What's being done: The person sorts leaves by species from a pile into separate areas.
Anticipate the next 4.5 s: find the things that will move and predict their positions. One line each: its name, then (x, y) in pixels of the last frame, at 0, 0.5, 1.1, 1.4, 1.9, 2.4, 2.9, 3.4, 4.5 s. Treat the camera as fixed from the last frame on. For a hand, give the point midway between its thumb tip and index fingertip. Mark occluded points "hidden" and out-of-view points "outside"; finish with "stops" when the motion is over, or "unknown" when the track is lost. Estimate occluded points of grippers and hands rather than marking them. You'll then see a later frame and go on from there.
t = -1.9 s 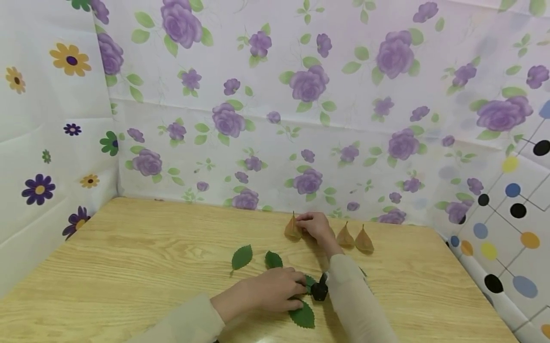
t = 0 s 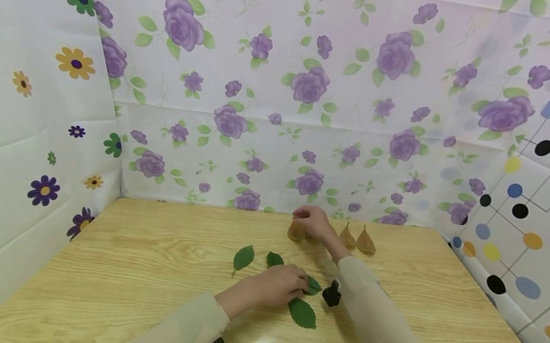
green leaf: (312, 286) (313, 286) (310, 286) (307, 269) (284, 233) (250, 220) (237, 225) stops
left hand: (301, 291) (303, 284) (304, 275) (303, 256) (274, 229) (242, 219) (230, 221) (227, 220) (237, 244)
right hand: (290, 216) (290, 220) (297, 227) (301, 228) (302, 230) (297, 237) (293, 241) (296, 244) (275, 258)

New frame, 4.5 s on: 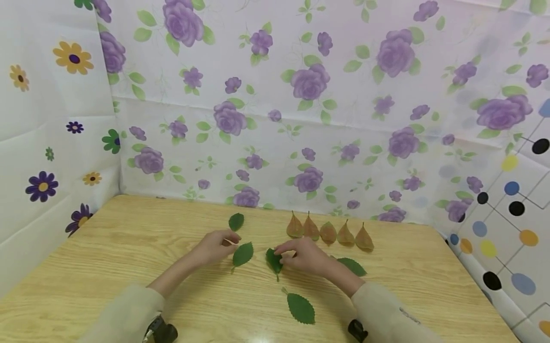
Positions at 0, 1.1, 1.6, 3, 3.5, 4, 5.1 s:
green leaf: (243, 254) (245, 253) (247, 253) (247, 245) (241, 234) (244, 222) (250, 224)
left hand: (237, 241) (242, 246) (246, 253) (244, 237) (237, 225) (237, 215) (244, 217)

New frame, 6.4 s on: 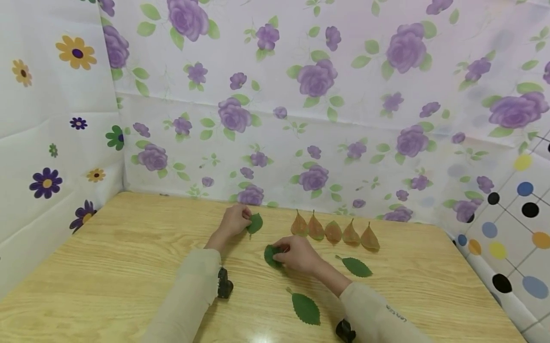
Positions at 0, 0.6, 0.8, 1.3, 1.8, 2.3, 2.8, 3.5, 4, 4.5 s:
dark green leaf: (272, 255) (271, 233) (270, 226) stops
left hand: (248, 218) (248, 218) (248, 218) (248, 218) (248, 218) (248, 218) (248, 216) (276, 242) (293, 280) (298, 290)
right hand: (270, 249) (272, 227) (270, 222) (271, 219) (270, 221) (269, 220) (267, 218) (280, 228) (315, 242) (344, 261)

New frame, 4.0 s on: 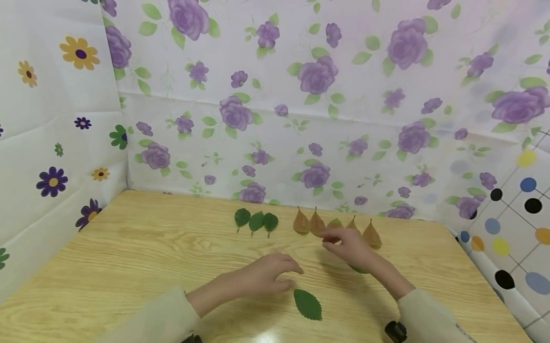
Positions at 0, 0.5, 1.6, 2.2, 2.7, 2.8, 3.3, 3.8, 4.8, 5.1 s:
serrated green leaf: (308, 305) (308, 305) (312, 308) (311, 305) (309, 307) (309, 307) (308, 292) (296, 277) (232, 215) (226, 218)
left hand: (294, 276) (299, 286) (308, 302) (307, 300) (303, 303) (303, 303) (301, 292) (290, 271) (226, 211) (220, 213)
right hand: (317, 239) (345, 258) (349, 265) stops

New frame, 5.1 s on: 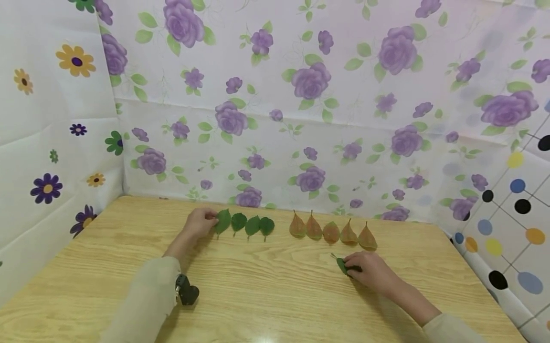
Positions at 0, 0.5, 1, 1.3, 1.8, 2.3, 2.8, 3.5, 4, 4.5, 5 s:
serrated green leaf: (223, 222) (225, 222) (224, 223) (224, 224) (224, 223) (223, 223) (223, 224) (214, 221) (208, 221) stops
green leaf: (345, 267) (345, 266) (346, 267) (346, 266) (348, 268) (349, 268) (346, 259) (326, 246) (302, 232) (269, 220) (243, 213)
left hand: (217, 218) (218, 219) (218, 220) (216, 220) (216, 221) (216, 221) (216, 220) (207, 217) (201, 217) stops
right hand: (341, 268) (341, 268) (341, 268) (340, 267) (339, 262) (340, 266) (339, 257) (323, 238) (302, 226) (271, 212) (247, 206)

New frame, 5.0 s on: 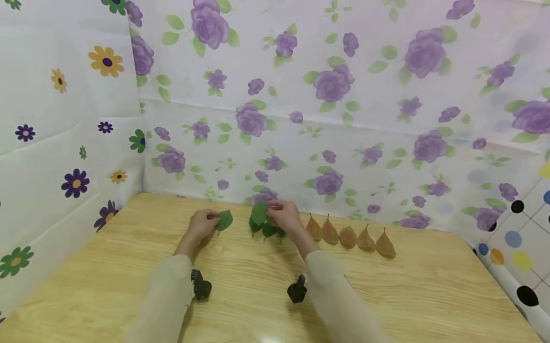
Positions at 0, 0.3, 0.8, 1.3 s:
green leaf: (260, 213) (250, 216) (239, 215) (236, 222)
right hand: (263, 207) (253, 210) (243, 211) (238, 215)

